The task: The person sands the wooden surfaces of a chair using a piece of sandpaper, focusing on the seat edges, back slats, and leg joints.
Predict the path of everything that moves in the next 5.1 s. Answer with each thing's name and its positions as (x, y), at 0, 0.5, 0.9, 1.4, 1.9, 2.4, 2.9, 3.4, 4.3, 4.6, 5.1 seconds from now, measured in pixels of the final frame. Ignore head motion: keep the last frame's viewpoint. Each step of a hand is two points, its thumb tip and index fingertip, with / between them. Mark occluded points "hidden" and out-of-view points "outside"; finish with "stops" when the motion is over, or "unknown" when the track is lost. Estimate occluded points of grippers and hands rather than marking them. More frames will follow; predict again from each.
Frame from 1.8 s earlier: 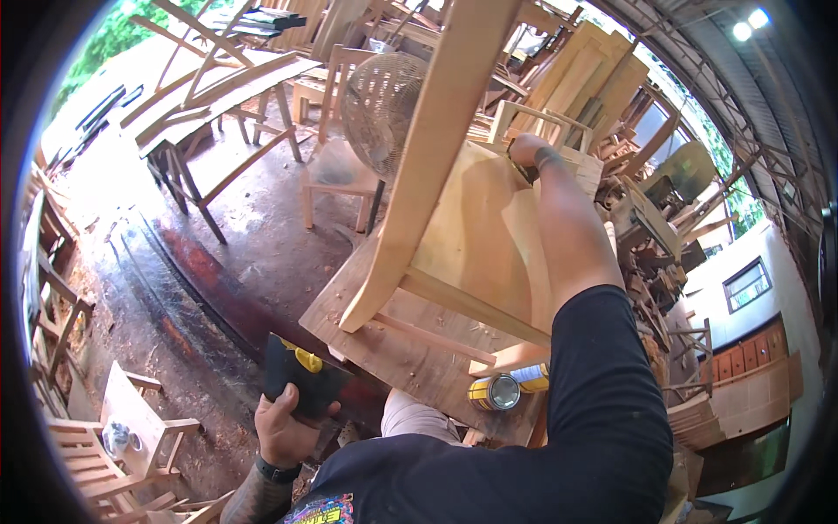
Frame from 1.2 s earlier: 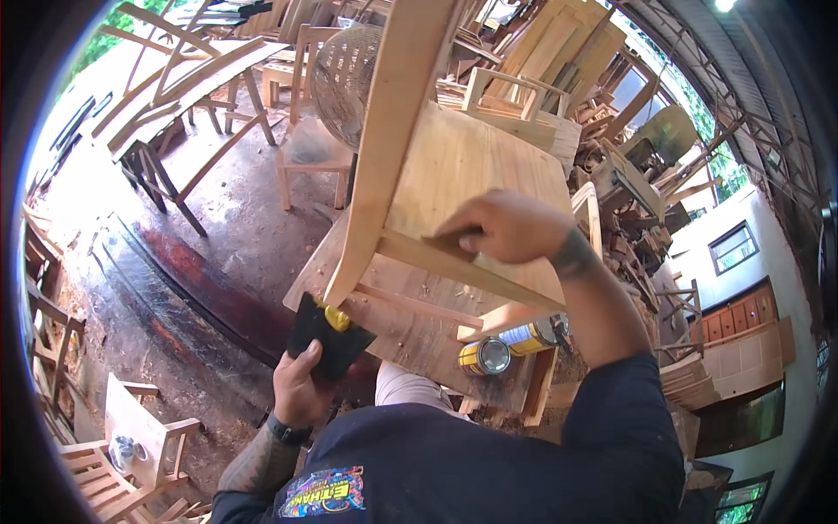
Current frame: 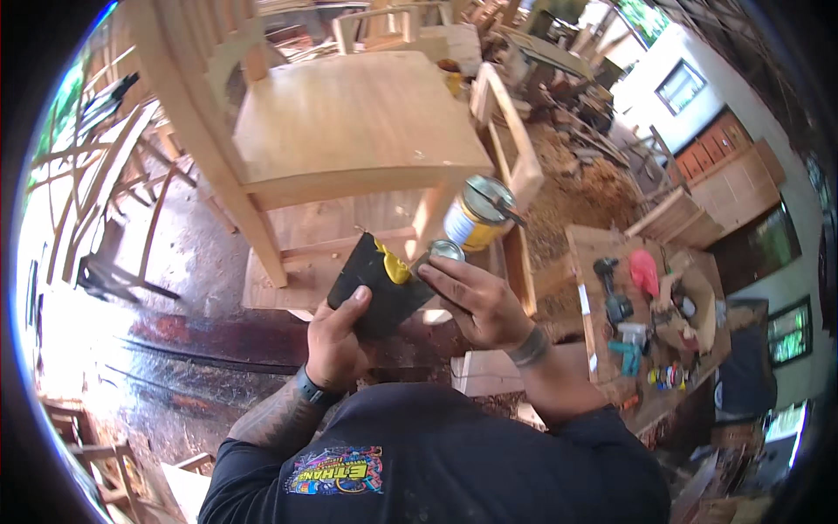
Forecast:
dark scraper plate with yellow putty: (380, 286) (516, 359) (547, 379) (555, 388) (506, 378) (448, 351) (421, 312) (438, 288) (403, 316) (415, 342) (272, 351)
plain dark metal scraper: (439, 282) (577, 351) (570, 383) (579, 372) (544, 393) (501, 374) (464, 343) (483, 340) (467, 303) (395, 289) (252, 313)
left hand: (361, 286)/(379, 268) (500, 354)/(514, 345) (538, 376)/(545, 359) (551, 384)/(557, 370) (490, 370)/(504, 368) (432, 339)/(447, 335) (411, 313)/(420, 311) (430, 280)/(435, 281) (388, 309)/(396, 298) (399, 331)/(402, 322) (255, 343)/(263, 326)
right hand: (448, 295)/(425, 268) (592, 367)/(581, 340) (575, 389)/(573, 368) (596, 369)/(584, 365) (561, 386)/(549, 381) (508, 362)/(499, 359) (474, 333)/(471, 334) (489, 331)/(486, 335) (469, 291)/(461, 295) (411, 272)/(396, 280) (299, 276)/(295, 235)

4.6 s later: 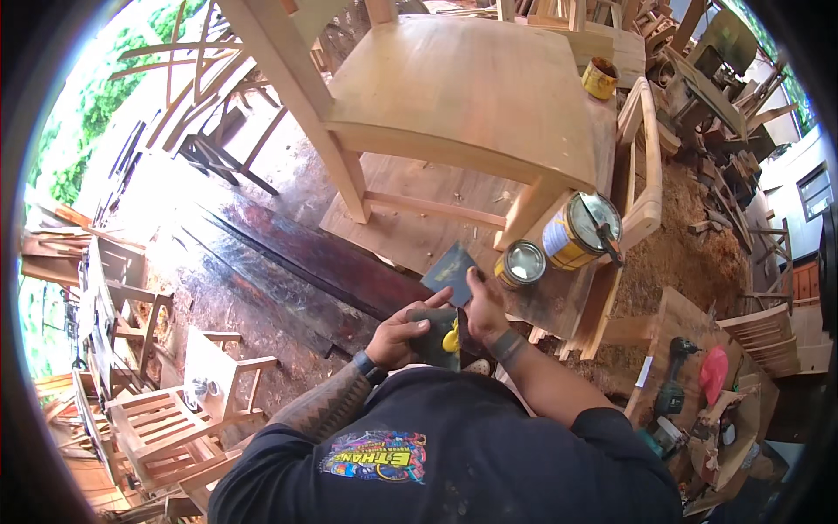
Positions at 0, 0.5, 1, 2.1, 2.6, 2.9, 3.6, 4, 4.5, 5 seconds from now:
wooden chair: (452, 98) (452, 98) (452, 98) (452, 98) (441, 134) (465, 146) (453, 115) (456, 107) (441, 113) (441, 113)
dark scraper plate with yellow putty: (436, 337) (309, 282) (319, 276) (301, 202) (294, 189) (294, 181) (307, 199) (327, 209) (362, 263) (379, 249)
plain dark metal scraper: (452, 274) (306, 241) (323, 236) (473, 310) (538, 286) (551, 269) (551, 229) (522, 294) (478, 311) (393, 263)
left hand: (426, 319)/(434, 311) (296, 269)/(312, 257) (306, 261)/(323, 255) (288, 186)/(310, 169) (292, 170)/(299, 178) (290, 150)/(303, 159) (308, 184)/(319, 168) (322, 190)/(328, 193) (358, 248)/(374, 243) (373, 239)/(381, 231)
right hand: (475, 264)/(458, 265) (372, 222)/(382, 182) (473, 247)/(486, 207) (492, 317)/(490, 314) (556, 270)/(553, 272) (557, 240)/(553, 253) (563, 216)/(557, 215) (543, 279)/(544, 274) (490, 305)/(495, 298) (406, 286)/(392, 262)

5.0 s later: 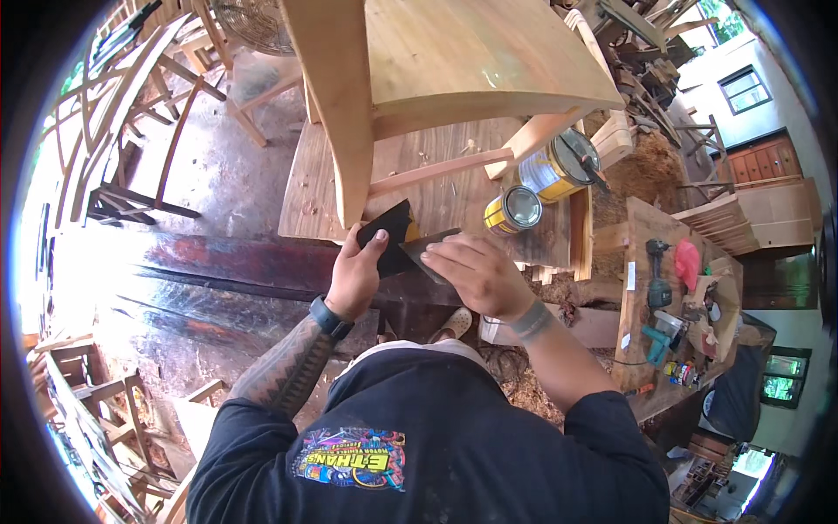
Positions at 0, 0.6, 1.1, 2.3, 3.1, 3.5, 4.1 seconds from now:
dark scraper plate with yellow putty: (389, 238) (342, 249) (339, 252) (343, 252) (341, 254) (344, 256) (335, 261)
plain dark metal scraper: (431, 252) (516, 156) (498, 163) (413, 185) (447, 188) (453, 166) (394, 186)
left hand: (379, 229)/(382, 217) (326, 240)/(330, 232) (325, 245)/(330, 239) (329, 246)/(333, 238) (326, 247)/(332, 241) (329, 248)/(334, 239) (322, 254)/(327, 248)
right hand: (454, 272)/(432, 251) (519, 160)/(522, 147) (488, 172)/(506, 156) (426, 192)/(422, 181) (462, 194)/(448, 171) (456, 171)/(451, 161) (408, 193)/(390, 182)

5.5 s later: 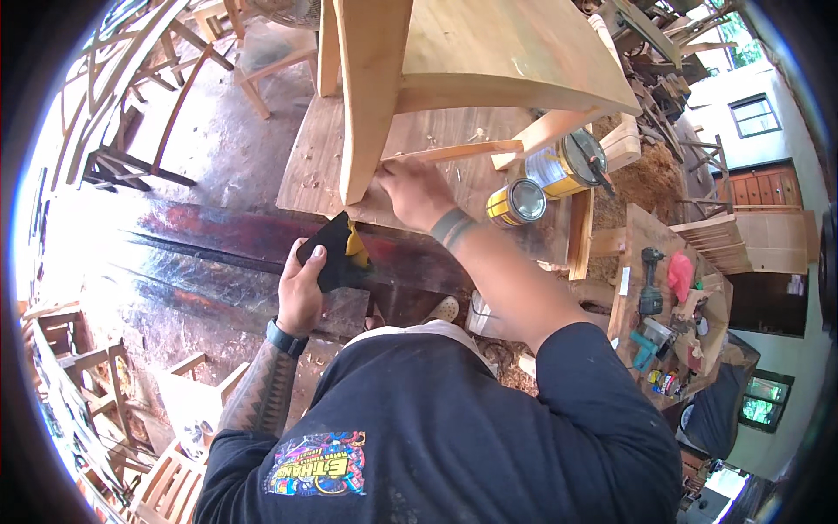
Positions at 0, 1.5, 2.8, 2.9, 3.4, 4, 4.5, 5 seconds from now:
dark scraper plate with yellow putty: (335, 253) (333, 249) (349, 240) (344, 243) (471, 227) (534, 309) (472, 311) (552, 297)
plain dark metal scraper: (385, 172) (408, 174) (472, 139) (450, 167) (522, 229) (518, 236) (489, 253) (576, 260)
large yellow can: (566, 164) (566, 164) (566, 164) (566, 164) (566, 164) (566, 164) (573, 172) (679, 283)
putty knife with handle: (596, 168) (596, 168) (596, 168) (596, 168) (596, 168) (596, 168) (575, 134) (558, 164)
left hand: (320, 245)/(324, 236) (316, 240)/(321, 233) (327, 228)/(341, 217) (324, 232)/(340, 220) (457, 211)/(480, 207) (530, 295)/(534, 265) (467, 295)/(470, 286) (567, 279)/(560, 256)
right hand: (395, 177)/(377, 168) (411, 180)/(405, 169) (484, 144)/(481, 140) (449, 162)/(437, 155) (513, 251)/(520, 208) (527, 235)/(503, 235) (563, 177)/(581, 123) (667, 288)/(696, 264)

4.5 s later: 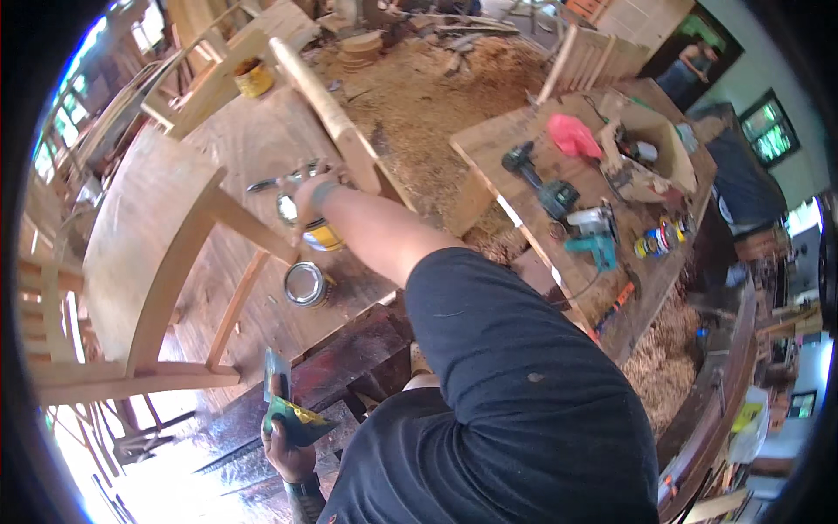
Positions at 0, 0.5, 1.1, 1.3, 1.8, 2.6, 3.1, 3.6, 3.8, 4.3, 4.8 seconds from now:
wooden chair: (144, 249) (144, 249) (144, 249) (144, 249) (144, 249) (144, 249) (144, 249) (144, 249) (155, 240) (153, 246) (157, 274)
dark scraper plate with yellow putty: (299, 423) (327, 379) (366, 348) (348, 349) (360, 337) (316, 379) (272, 446) (223, 464) (143, 444) (118, 405) (95, 334)
plain dark metal scraper: (276, 375) (328, 325) (373, 297) (356, 298) (373, 284) (302, 332) (249, 404) (199, 431) (116, 428) (104, 435) hidden
large yellow can: (314, 220) (460, 213) (613, 294) (611, 293) (644, 312) (654, 323) stops
small yellow can: (308, 284) (308, 284) (308, 284) (308, 284) (308, 284) (308, 284) (318, 262) (342, 205) stops
putty knife with handle: (312, 172) (347, 193) (347, 193) (347, 193) (347, 193) (347, 193) (347, 193) hidden hidden hidden hidden
left hand: (278, 420)/(285, 407) (304, 368)/(315, 334) (345, 330)/(360, 306) (327, 336)/(340, 311) (341, 319)/(358, 296) (295, 373)/(310, 343) (252, 445)/(260, 431) (202, 470)/(200, 446) (135, 457)/(125, 437) (121, 426)/(109, 403) (95, 357)/(86, 340)
right hand: (303, 240)/(283, 175) (476, 230)/(501, 154) (616, 287)/(649, 257) (612, 282)/(645, 255) (662, 294)/(682, 291) (504, 235)/(508, 212) (325, 274)/(308, 241) (260, 169)/(250, 161) (253, 154)/(242, 159) (260, 177)/(252, 194) (261, 209)/(246, 216)

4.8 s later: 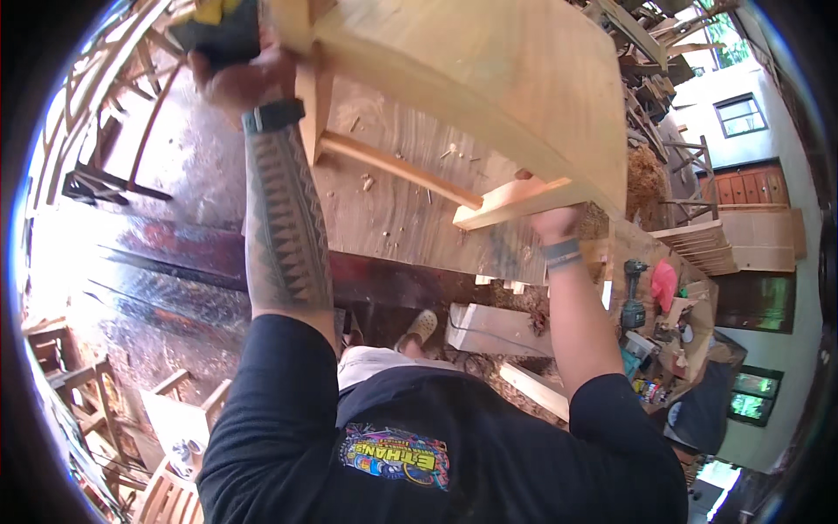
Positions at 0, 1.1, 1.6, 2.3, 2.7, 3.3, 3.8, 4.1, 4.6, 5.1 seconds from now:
wooden chair: (484, 92) (494, 104) (510, 108) (449, 119) (389, 79) (359, 60) (392, 68) (385, 76) (382, 84) (382, 84)
dark scraper plate with yellow putty: (220, 29) (286, 310) (291, 314) (286, 337) (231, 355) (466, 234) (180, 118) (151, 72) (319, 55) (389, 44)
plain dark metal scraper: hidden (297, 256) (304, 260) (292, 264) (186, 203) (375, 134) (108, 83) (108, 45) outside outside
left hand: (187, 54)/(193, 23) (262, 297)/(288, 304) (269, 300)/(297, 308) (251, 325)/(285, 323) (167, 337)/(210, 340) (461, 300)/(393, 209) (144, 139)/(131, 92) (119, 78)/(127, 65) (258, 63)/(257, 29) (348, 45)/(350, 12)
right hand: (581, 166)/(549, 146) (587, 170)/(555, 167) (580, 159)/(541, 145) (481, 207)/(443, 180) (440, 195)/(434, 179) (593, 71)/(535, 54) (600, 165)/(554, 126) (555, 241)/(522, 196) (448, 281)/(444, 222) (486, 130)/(489, 109)

